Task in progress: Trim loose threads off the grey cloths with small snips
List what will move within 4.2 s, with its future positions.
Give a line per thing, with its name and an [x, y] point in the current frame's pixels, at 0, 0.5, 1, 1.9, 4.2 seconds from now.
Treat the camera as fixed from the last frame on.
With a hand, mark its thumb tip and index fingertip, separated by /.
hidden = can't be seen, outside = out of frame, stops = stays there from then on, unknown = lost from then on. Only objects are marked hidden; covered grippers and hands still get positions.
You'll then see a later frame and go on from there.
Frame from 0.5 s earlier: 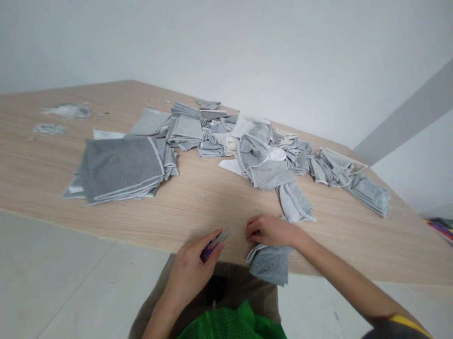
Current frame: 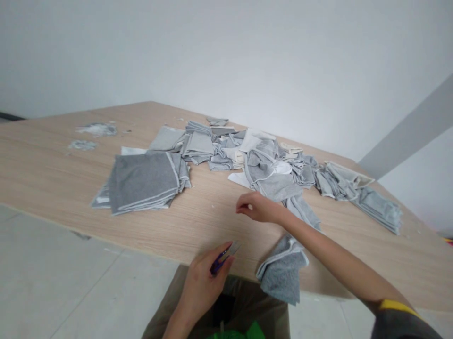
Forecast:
small purple thread snips: [224, 258] [224, 259] [223, 260] [251, 256] hidden
grey cloth with white edging: [283, 269] [283, 269] [283, 269] [283, 266] [138, 192]
left hand: [230, 259]/[231, 244] [227, 262]/[230, 247] [228, 262]/[230, 247] [260, 264]/[254, 238] unknown
right hand: [237, 211]/[236, 215] [214, 203]/[215, 205] [217, 195]/[210, 195] [295, 245]/[286, 236] [122, 179]/[118, 158]

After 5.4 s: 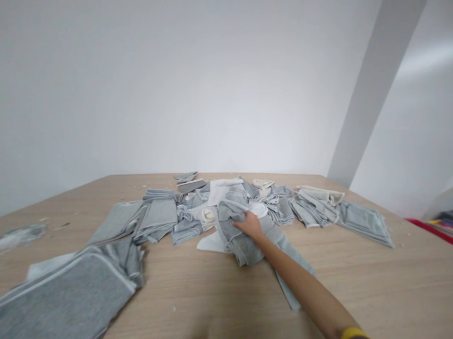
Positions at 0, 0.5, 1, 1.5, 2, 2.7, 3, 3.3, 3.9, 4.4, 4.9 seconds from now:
small purple thread snips: hidden hidden outside outside [204, 332] outside outside outside outside outside outside
grey cloth with white edging: [234, 221] [239, 212] [259, 326] outside [267, 338] [265, 328] [264, 332] [265, 332] outside outside outside
right hand: [237, 223]/[243, 213] [249, 201]/[244, 197] [278, 290]/[280, 287] [307, 331]/[284, 276] [290, 308]/[270, 281] [268, 265]/[268, 266] [278, 253]/[277, 256] [288, 243]/[287, 244] [167, 271]/[174, 268] [143, 291]/[145, 294] [161, 280]/[159, 283]

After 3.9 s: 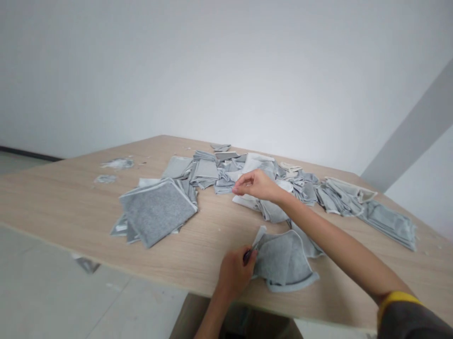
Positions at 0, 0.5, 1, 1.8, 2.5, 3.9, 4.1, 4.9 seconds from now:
small purple thread snips: [249, 254] [253, 253] [252, 253] [242, 252] [241, 233] [248, 218] [244, 219] hidden
grey cloth with white edging: [285, 261] [283, 262] [282, 262] [280, 256] [276, 243] [283, 258] [280, 256] [279, 257]
left hand: [256, 252]/[256, 255] [254, 254]/[254, 256] [254, 255]/[255, 255] [253, 246]/[252, 252] [258, 226]/[253, 230] [256, 219]/[249, 219] [252, 223]/[246, 219] [253, 248]/[254, 239]
right hand: [233, 193]/[235, 194] [208, 206]/[207, 209] [216, 205]/[215, 207] [284, 235]/[279, 232] [292, 247]/[284, 244] [307, 240]/[302, 248] [313, 262]/[306, 241] [295, 291]/[290, 265]

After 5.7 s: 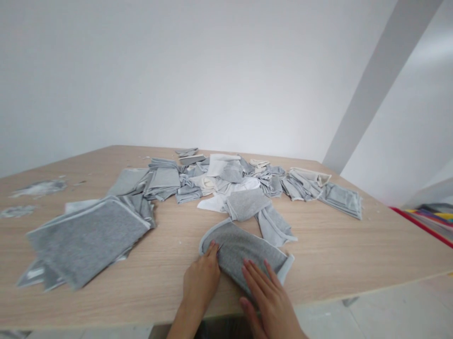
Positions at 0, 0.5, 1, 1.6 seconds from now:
grey cloth with white edging: [246, 255] [251, 263] [248, 262] [233, 257]
left hand: [213, 257]/[217, 244] [211, 259]/[216, 245] [211, 260]/[214, 246] [199, 255]/[204, 245]

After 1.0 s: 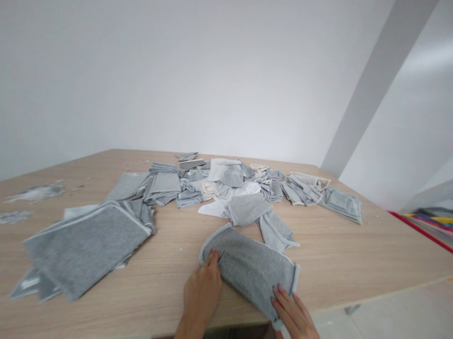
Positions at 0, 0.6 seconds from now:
grey cloth with white edging: [251, 269] [237, 264]
left hand: [213, 267]/[216, 253] [201, 262]/[206, 251]
right hand: [283, 322]/[271, 303] [280, 288]/[262, 282]

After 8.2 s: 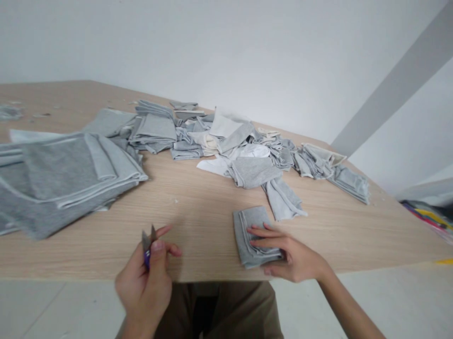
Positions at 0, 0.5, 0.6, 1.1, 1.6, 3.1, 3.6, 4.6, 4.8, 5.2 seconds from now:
small purple thread snips: [148, 248] [157, 245] [157, 244] [170, 235] [211, 254] [234, 250] [242, 246] hidden hidden hidden
left hand: [162, 237]/[172, 236] [168, 238]/[173, 224] [167, 238]/[173, 224] [184, 234]/[188, 224] [224, 248]/[226, 236] [247, 250]/[249, 239] [253, 249]/[256, 239] [256, 250]/[264, 234] [257, 250]/[264, 235] [259, 251]/[265, 238]
right hand: [268, 274]/[250, 243] [273, 260]/[264, 246] [288, 253]/[279, 243] [291, 258]/[287, 240] [268, 256]/[266, 240] [270, 257]/[267, 247] [272, 251]/[268, 250] [272, 243]/[268, 245] stops

